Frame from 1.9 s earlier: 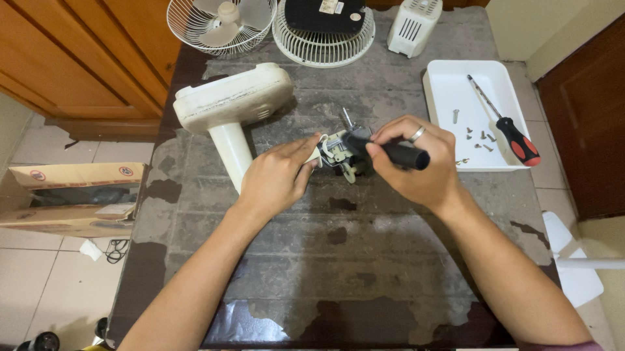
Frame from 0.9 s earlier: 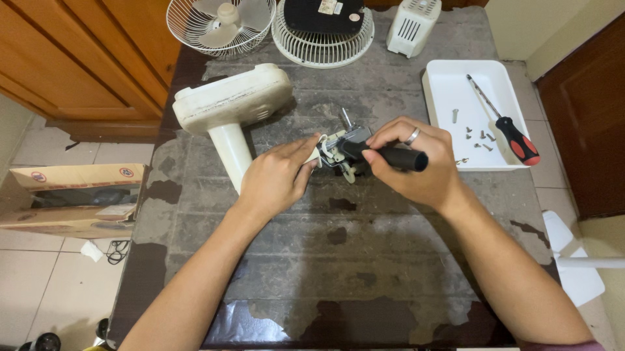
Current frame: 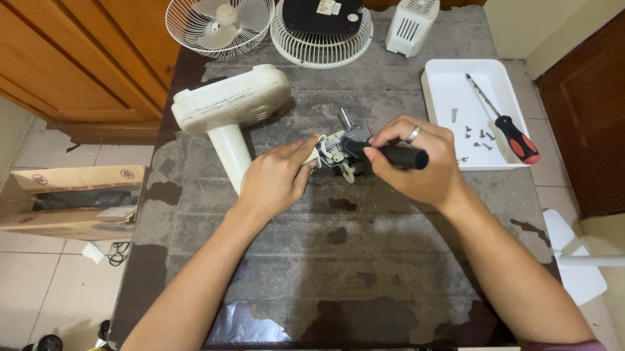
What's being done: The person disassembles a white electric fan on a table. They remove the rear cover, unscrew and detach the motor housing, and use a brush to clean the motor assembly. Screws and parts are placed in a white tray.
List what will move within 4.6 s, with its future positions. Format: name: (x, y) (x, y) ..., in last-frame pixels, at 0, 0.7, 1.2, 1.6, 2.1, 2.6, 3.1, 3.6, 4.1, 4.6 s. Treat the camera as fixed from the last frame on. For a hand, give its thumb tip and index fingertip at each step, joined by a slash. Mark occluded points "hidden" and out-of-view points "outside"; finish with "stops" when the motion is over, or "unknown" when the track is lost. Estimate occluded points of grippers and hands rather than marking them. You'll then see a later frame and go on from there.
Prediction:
black cleaning brush: (386, 153) (393, 146) (396, 143) (402, 141) (391, 149) (386, 153) (377, 159) (362, 168) (363, 167) (391, 149)
right hand: (371, 150)/(381, 144) (378, 141)/(386, 139) (382, 135)/(391, 136) (388, 133)/(399, 132) (378, 140)/(389, 141) (370, 146)/(382, 144) (361, 152)/(371, 150) (348, 165)/(359, 158) (347, 164)/(358, 157) (377, 140)/(389, 141)

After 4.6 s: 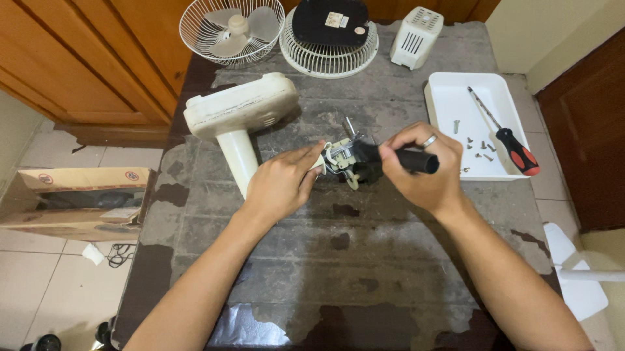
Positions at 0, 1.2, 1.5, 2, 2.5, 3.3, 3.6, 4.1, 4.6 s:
black cleaning brush: (395, 157) (397, 156) (389, 162) (390, 163) (403, 154) (404, 147) (395, 154) (385, 158) (375, 170)
right hand: (382, 148)/(394, 149) (385, 148)/(396, 150) (375, 156)/(387, 155) (376, 154)/(389, 155) (390, 143)/(403, 147) (393, 137)/(405, 138) (383, 146)/(395, 147) (368, 156)/(381, 153) (357, 171)/(369, 163)

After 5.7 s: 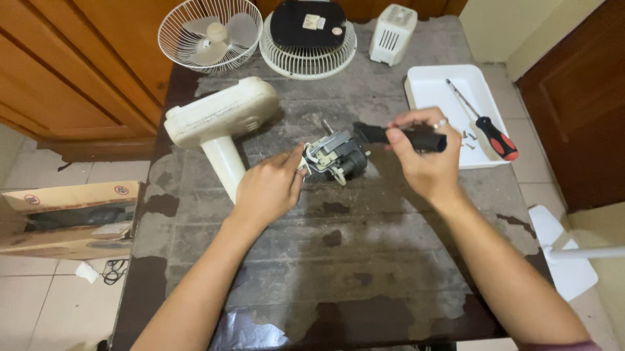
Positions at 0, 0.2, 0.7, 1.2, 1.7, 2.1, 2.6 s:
black cleaning brush: (399, 137) (395, 152) (396, 160) (388, 167) (385, 166) (374, 181) (374, 179)
left hand: (303, 173)/(301, 145) (303, 174)/(296, 145) (302, 173)/(300, 147) (321, 183)/(308, 150) stops
right hand: (393, 131)/(404, 124) (385, 159)/(397, 147) (388, 166)/(396, 151) (380, 172)/(390, 157) (374, 172)/(385, 155) (361, 188)/(373, 170) (360, 186)/(372, 170)

